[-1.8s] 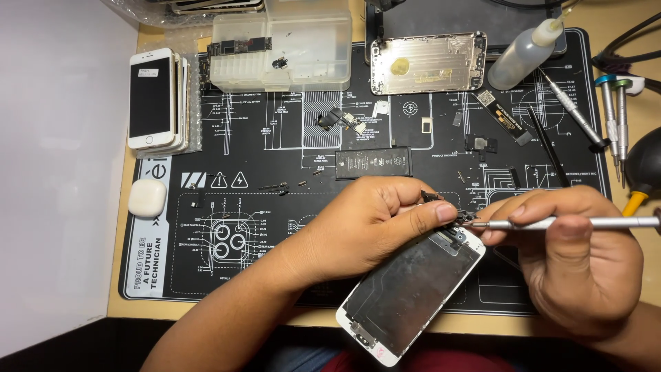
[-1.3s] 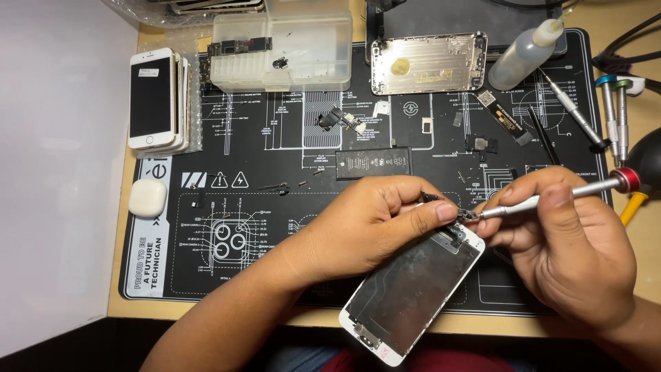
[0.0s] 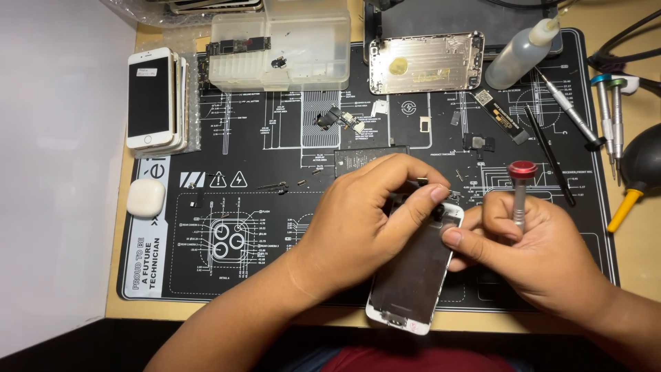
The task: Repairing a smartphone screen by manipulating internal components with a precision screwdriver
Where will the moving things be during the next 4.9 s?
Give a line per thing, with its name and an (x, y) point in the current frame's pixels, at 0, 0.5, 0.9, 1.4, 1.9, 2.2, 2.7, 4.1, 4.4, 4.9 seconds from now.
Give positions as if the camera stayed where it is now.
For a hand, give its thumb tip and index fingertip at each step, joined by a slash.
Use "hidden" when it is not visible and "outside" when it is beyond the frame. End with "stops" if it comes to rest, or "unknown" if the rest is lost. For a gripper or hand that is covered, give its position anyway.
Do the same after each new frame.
white phone screen assembly: (415, 266) (542, 229) (627, 279) (627, 281) (586, 268) (534, 205) (477, 199) (422, 214) (437, 263) (443, 270)
silver screwdriver with red cap: (519, 199) hidden hidden hidden hidden outside (610, 132) (636, 148) (637, 218) (610, 266)
small dark earpiece bracket: (439, 196) (431, 168) (477, 210) hidden hidden hidden hidden (530, 211) stops
small metal home button bracket: (393, 319) (514, 308) outside outside (591, 359) (481, 263) (434, 256) (431, 148) (465, 201) (471, 208)
left hand: (440, 190)/(439, 189) (416, 167)/(423, 159) (459, 211)/(457, 210) (534, 222)/(522, 207) (529, 190)/(530, 188) (468, 124)/(470, 123) (459, 217)/(451, 179) (442, 193)/(434, 166) (462, 235)/(449, 210) (466, 242)/(448, 221)
right hand: (452, 235)/(514, 240) (602, 190)/(622, 218) (647, 208)/outside (642, 208)/outside (619, 208)/outside (586, 176)/outside (522, 171)/(591, 188) (660, 152)/(658, 117) (594, 215)/(560, 190) (546, 251)/(564, 231)

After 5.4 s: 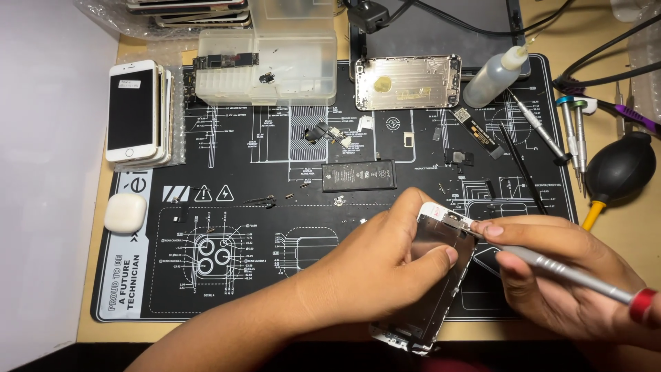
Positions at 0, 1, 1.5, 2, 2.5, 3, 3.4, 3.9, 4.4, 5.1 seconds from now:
white phone screen assembly: (428, 279) (435, 276) (433, 275) (430, 272) (417, 253) (418, 252) (418, 252) (418, 252) (422, 259) (423, 270)
silver screwdriver with red cap: (570, 273) (561, 282) (562, 268) (568, 256) (597, 244) (630, 246) (631, 238) (616, 256) (639, 246) (551, 255)
small metal home button bracket: (453, 219) (456, 218) (452, 218) (449, 214) (434, 195) (435, 195) (434, 195) (436, 195) (444, 205) (449, 218)
left hand: (447, 252)/(433, 231) (448, 254)/(431, 228) (447, 251)/(427, 227) (444, 247)/(426, 226) (431, 227)/(415, 207) (432, 225)/(420, 204) (431, 225)/(420, 203) (432, 226)/(419, 203) (439, 236)/(421, 218) (442, 248)/(430, 228)
right hand: (507, 257)/(499, 232) (515, 264)/(623, 290) (507, 250)/(513, 231) (523, 248)/(652, 293) (577, 242)/(612, 230) (610, 228)/(626, 233) (600, 223)/(617, 224) (584, 229)/(579, 221) (634, 236)/(621, 236) (492, 234)/(587, 250)

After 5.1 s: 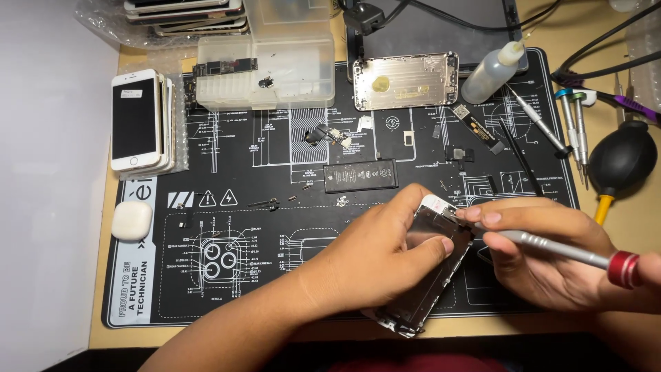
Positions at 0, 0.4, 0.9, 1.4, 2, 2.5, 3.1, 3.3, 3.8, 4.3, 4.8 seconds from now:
silver screwdriver with red cap: (553, 246) (544, 242) (538, 237) (528, 246) (534, 242) (541, 230) (586, 240) (618, 208) (631, 214) (630, 210) (613, 234)
right hand: (494, 228)/(588, 240) (485, 228)/(518, 211) (485, 226)/(521, 210) (482, 253)/(493, 205) (493, 233)/(603, 246) (499, 235)/(526, 195) (530, 237)/(555, 226) (623, 208)/(630, 202) (605, 201)/(630, 200) (604, 199)/(623, 199) (579, 210)/(578, 205)

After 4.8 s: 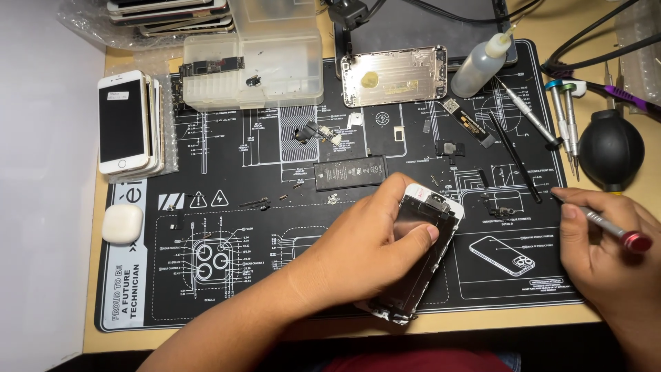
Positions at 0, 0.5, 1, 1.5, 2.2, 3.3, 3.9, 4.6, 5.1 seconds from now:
white phone screen assembly: (416, 254) (416, 255) (418, 254) (418, 257) (417, 259) (427, 256) (424, 264) (433, 266) (436, 270)
silver screwdriver with red cap: (604, 224) (614, 232) (630, 240) (516, 257) (500, 242) (568, 176) (563, 171) (504, 216) (498, 202)
small metal home button bracket: (438, 203) (437, 203) (438, 203) (444, 210) (444, 212) (546, 180) stops
left hand: (429, 230)/(419, 212) (429, 230)/(419, 214) (429, 231)/(419, 214) (435, 239)/(428, 217) (435, 239)/(423, 220) (437, 238)/(431, 217) (437, 241)/(436, 216) (448, 245)/(437, 226) (443, 222)/(449, 198)
right hand: (570, 202)/(569, 196) (584, 206)/(577, 203) (613, 226)/(596, 223) (453, 240)/(457, 216) (455, 226)/(457, 220) (560, 185)/(566, 186) (555, 178)/(557, 180) (467, 237)/(462, 237) (462, 229)/(453, 209)

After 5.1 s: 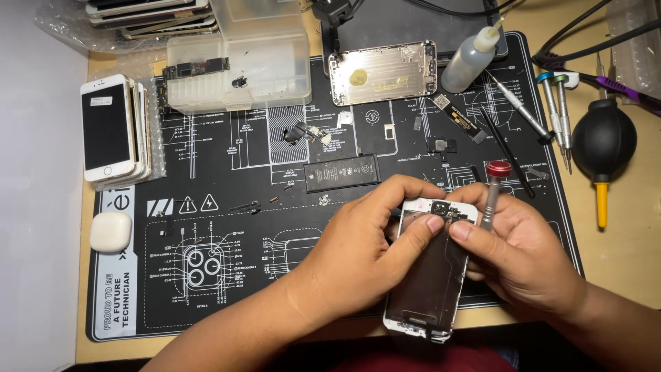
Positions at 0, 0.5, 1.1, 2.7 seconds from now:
white phone screen assembly: (430, 270) (430, 259) (427, 265) (638, 279)
left hand: (434, 222)/(441, 197) (434, 223)/(448, 196) (435, 215)/(435, 206) (526, 160)/(517, 170)
right hand: (455, 228)/(446, 207) (456, 224)/(450, 211) (456, 225)/(453, 213) (660, 239)/(646, 247)

